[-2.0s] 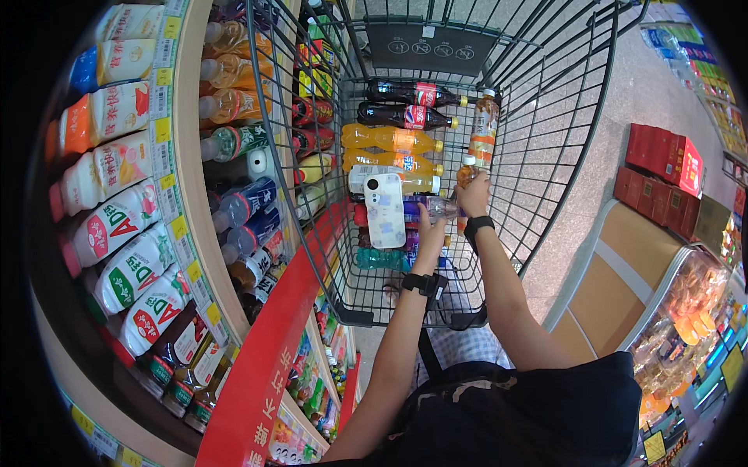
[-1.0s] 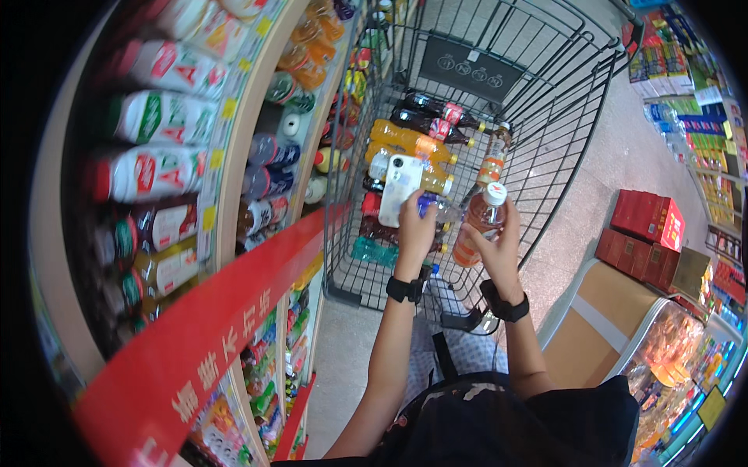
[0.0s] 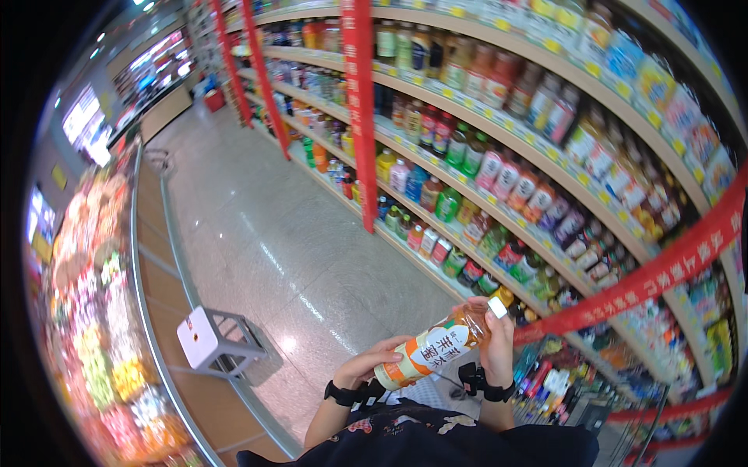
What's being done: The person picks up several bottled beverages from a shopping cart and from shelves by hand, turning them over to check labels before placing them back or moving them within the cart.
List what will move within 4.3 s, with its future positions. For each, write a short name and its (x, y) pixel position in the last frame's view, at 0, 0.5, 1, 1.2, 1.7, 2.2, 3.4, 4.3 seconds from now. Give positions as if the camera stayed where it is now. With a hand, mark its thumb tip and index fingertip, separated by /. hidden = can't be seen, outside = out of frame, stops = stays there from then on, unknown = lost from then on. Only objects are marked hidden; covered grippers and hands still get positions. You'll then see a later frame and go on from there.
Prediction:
jasmine honey tea bottle with white cap: (437, 347) (429, 250) (342, 245) (310, 228) (223, 194) (183, 181) (166, 122) (192, 89)
left hand: (404, 356)/(422, 342) (396, 269)/(381, 230) (346, 240)/(316, 206) (295, 226)/(276, 200) (195, 193)/(184, 178) (169, 180)/(160, 172) (160, 131)/(161, 132) (190, 93)/(193, 95)
right hand: (488, 310)/(471, 299) (492, 232)/(469, 230) (366, 245)/(353, 258) (325, 235)/(314, 246) (263, 190)/(259, 197) (207, 170)/(207, 174) (174, 107)/(181, 104) (192, 88)/(192, 91)

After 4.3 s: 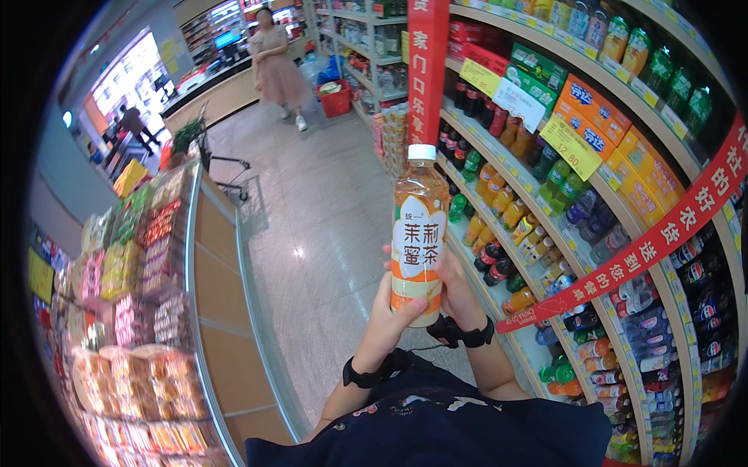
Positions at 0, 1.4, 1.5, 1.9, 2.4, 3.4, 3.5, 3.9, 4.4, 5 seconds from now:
jasmine honey tea bottle with white cap: (418, 239) (423, 75) (416, 69) (386, 65) (358, 67) (318, 57) (317, 54) (321, 45) (336, 37) (340, 41)
left hand: (422, 297)/(414, 265) (428, 85)/(437, 93) (419, 75)/(429, 84) (373, 63)/(392, 61) (344, 58)/(362, 53) (313, 59)/(318, 62) (312, 56)/(317, 59) (316, 46)/(319, 49) (333, 44)/(332, 43) (331, 50)/(334, 43)
right hand: (434, 257)/(408, 239) (429, 67)/(414, 76) (421, 60)/(406, 69) (391, 56)/(382, 62) (362, 72)/(355, 75) (323, 45)/(312, 51) (322, 44)/(311, 48) (324, 35)/(317, 40) (332, 33)/(340, 31) (337, 38)/(349, 36)

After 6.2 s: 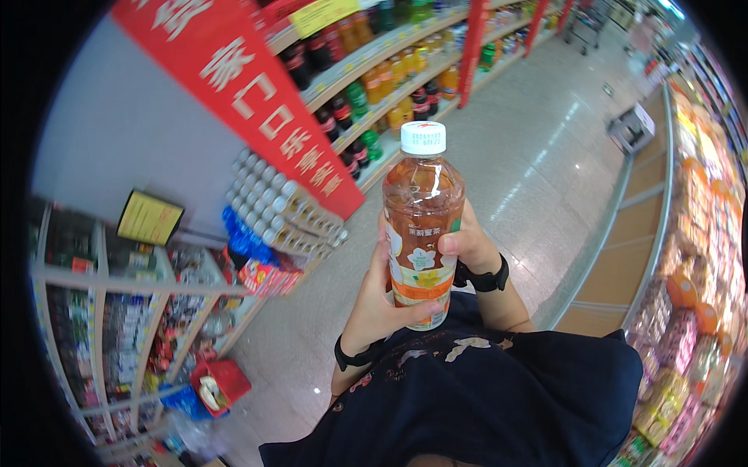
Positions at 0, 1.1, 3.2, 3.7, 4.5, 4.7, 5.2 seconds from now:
jasmine honey tea bottle with white cap: (422, 233) (566, 43) (608, 3) outside outside outside outside
left hand: (438, 306)/(396, 227) (562, 60)/(557, 51) (603, 2)/(605, 10) (611, 2)/(609, 3) (612, 1)/outside outside outside
right hand: (439, 246)/(404, 172) (574, 31)/(572, 28) (611, 2)/(608, 5) outside outside outside outside

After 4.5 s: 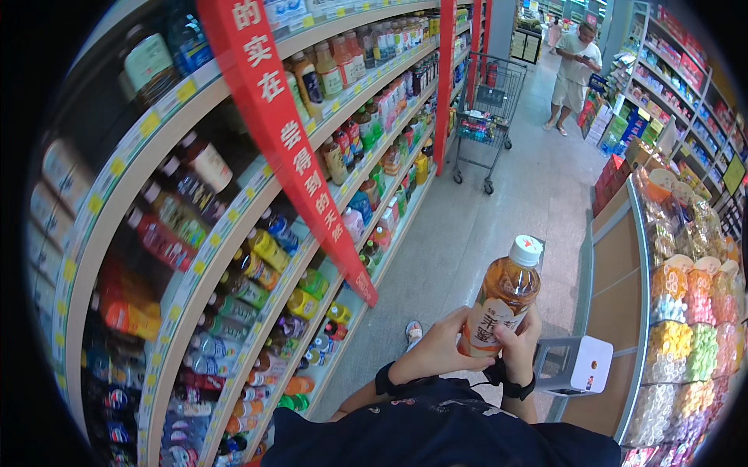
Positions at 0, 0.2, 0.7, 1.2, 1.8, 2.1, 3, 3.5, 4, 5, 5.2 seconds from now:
jasmine honey tea bottle with white cap: (500, 304) (490, 227) (410, 175) (351, 196) (338, 204) (338, 201) hidden hidden hidden hidden hidden
left hand: (490, 362)/(484, 315) (482, 276)/(470, 240) (415, 203)/(397, 185) (351, 206)/(335, 199) (348, 216)/(333, 216) (344, 212)/(329, 216) (466, 124)/(456, 124) (518, 108)/(512, 108) (520, 93)/(516, 93) (527, 82)/(520, 83) (529, 82)/(523, 83)
right hand: (495, 324)/(507, 285) (484, 245)/(494, 214) (402, 183)/(404, 164) (361, 195)/(347, 174) (351, 195)/(341, 176) (348, 192)/(341, 173) (452, 109)/(451, 110) (508, 97)/(508, 98) (524, 79)/(524, 79) (528, 73)/(530, 74) (531, 74)/(532, 75)

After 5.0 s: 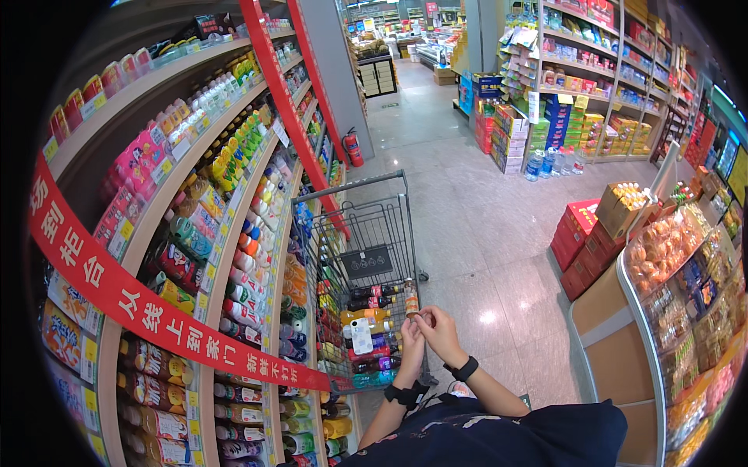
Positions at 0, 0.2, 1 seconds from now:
left hand: (423, 328)/(409, 319) (429, 323)/(415, 315) (430, 361)/(412, 358)
right hand: (420, 318)/(423, 314) (426, 314)/(431, 309) (427, 347)/(429, 347)

